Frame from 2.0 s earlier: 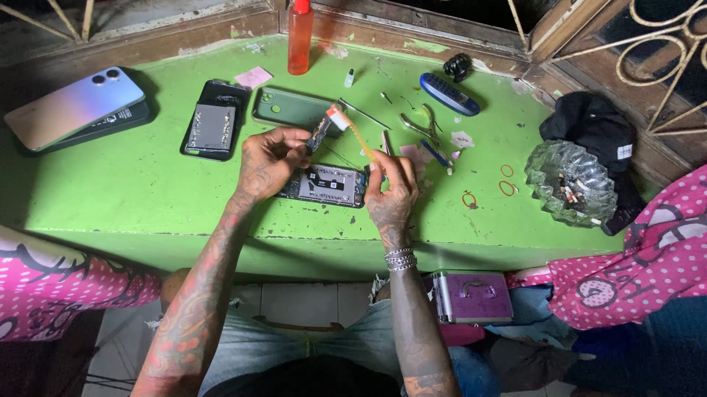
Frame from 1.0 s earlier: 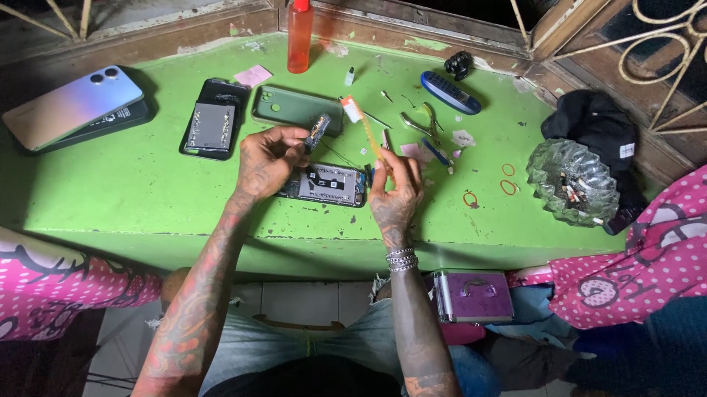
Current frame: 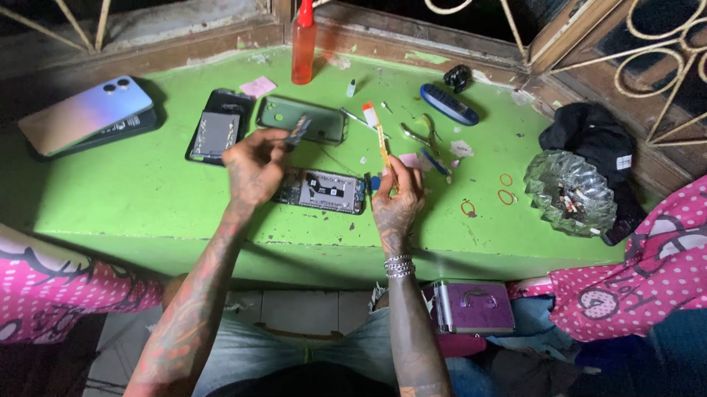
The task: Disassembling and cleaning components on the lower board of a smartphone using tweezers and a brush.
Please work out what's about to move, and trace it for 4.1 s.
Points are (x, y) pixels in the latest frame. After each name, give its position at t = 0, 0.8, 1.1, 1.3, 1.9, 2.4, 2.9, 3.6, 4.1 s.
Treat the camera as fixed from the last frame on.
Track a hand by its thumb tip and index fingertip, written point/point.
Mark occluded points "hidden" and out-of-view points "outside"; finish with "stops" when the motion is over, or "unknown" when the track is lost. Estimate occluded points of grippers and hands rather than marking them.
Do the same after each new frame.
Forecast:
orange toothbrush: (381, 139) (385, 148) (390, 149) (389, 150) (391, 155) (399, 161) (394, 161) (390, 157) (391, 150)
small black phone board cover: (298, 130) (231, 121) (277, 104) (286, 109) stops
left hand: (282, 150)/(290, 137) (218, 138)/(224, 125) (258, 104)/(268, 98) (269, 105)/(276, 103) (272, 107)/(277, 106) (289, 206)/(289, 152) (290, 211)/(292, 162) (291, 213)/(287, 160) (291, 213)/(285, 154)
right hand: (388, 167)/(388, 158) (390, 174)/(388, 166) (391, 174)/(390, 167) (393, 175)/(391, 168) (394, 178)/(392, 173) (409, 182)/(406, 174) (409, 184)/(405, 176) (387, 174)/(396, 173) (391, 172)/(394, 173)

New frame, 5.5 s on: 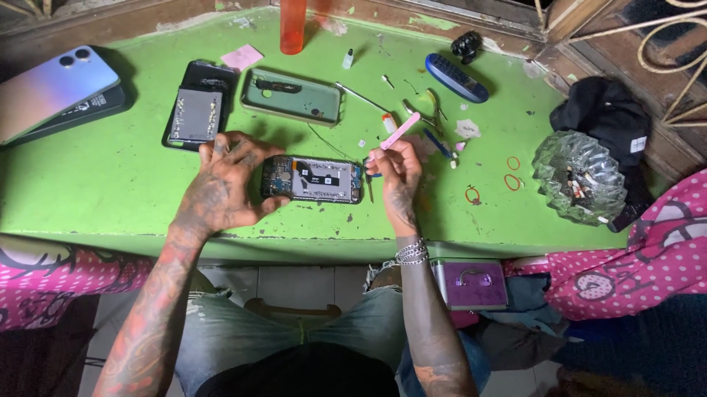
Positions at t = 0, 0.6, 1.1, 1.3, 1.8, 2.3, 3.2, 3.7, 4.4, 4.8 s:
pink tweezers: (395, 136) (388, 143) stops
left hand: (280, 206)/(279, 155) (290, 210)/(289, 157) (339, 211)/(329, 174) (340, 209)/(330, 177) (338, 210)/(330, 176) (347, 206)/(340, 184) (351, 208)/(357, 180) (351, 204)/(343, 188) stops

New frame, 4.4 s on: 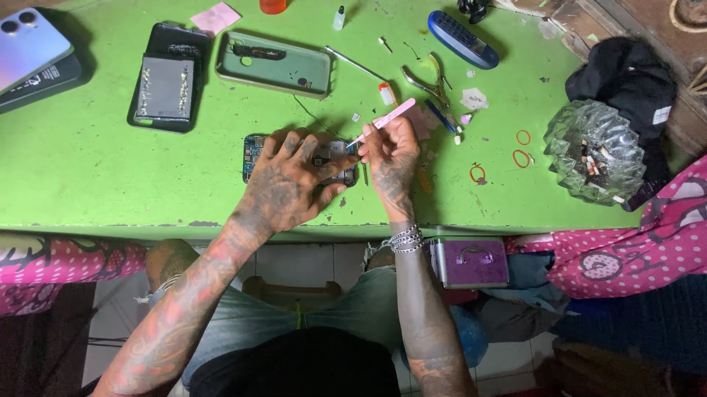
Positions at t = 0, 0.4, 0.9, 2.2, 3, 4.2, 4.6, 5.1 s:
left hand: (345, 191)/(335, 172) (342, 190)/(337, 170) (341, 190)/(338, 168) (345, 189)/(349, 159) (347, 187)/(353, 152) stops

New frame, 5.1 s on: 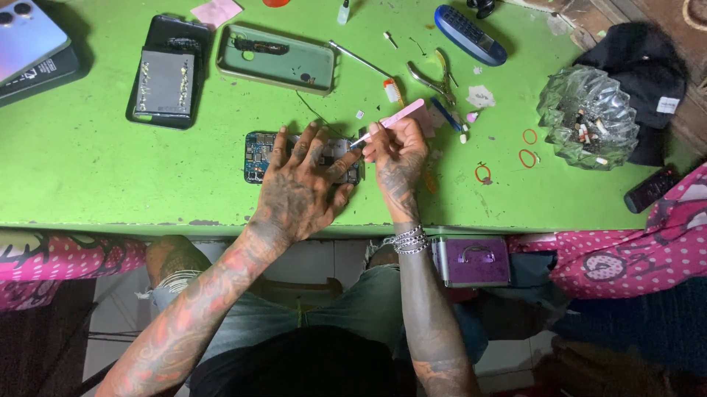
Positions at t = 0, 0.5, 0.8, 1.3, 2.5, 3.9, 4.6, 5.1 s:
orange toothbrush: (399, 103) (399, 103) (399, 103) (399, 103) (399, 103) (399, 103) (399, 103) (407, 119)
right hand: (374, 124)/(381, 126) (374, 125)/(378, 125) (375, 124)/(379, 126) (376, 125)/(380, 126) (374, 123)/(380, 126) (387, 121)/(391, 120) (386, 142)/(390, 124) (416, 141)/(422, 139)

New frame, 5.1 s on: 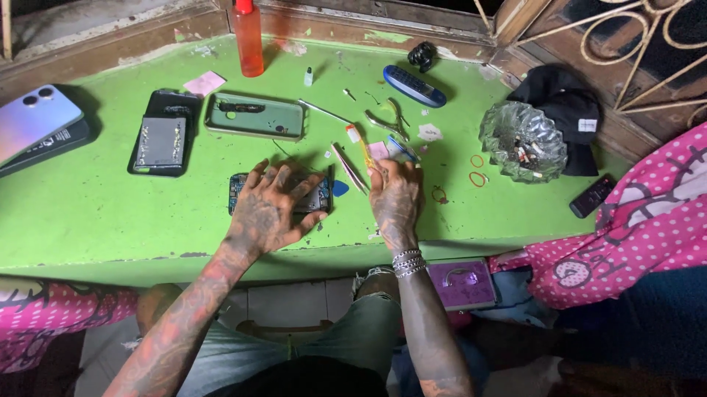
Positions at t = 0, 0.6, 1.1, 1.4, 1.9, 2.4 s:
orange toothbrush: (367, 154) (350, 159) (348, 176) (352, 175) (350, 172) (348, 179)
left hand: (322, 216)/(319, 179) (319, 210)/(319, 191) (315, 209)/(319, 190) (315, 209)/(320, 189) (313, 207)/(315, 192) (313, 209)/(314, 194)
right hand: (376, 171)/(380, 169) (376, 171)/(366, 163) (362, 181)/(361, 176) (365, 178)/(362, 173) (365, 177)/(362, 173) (362, 182)/(363, 178)

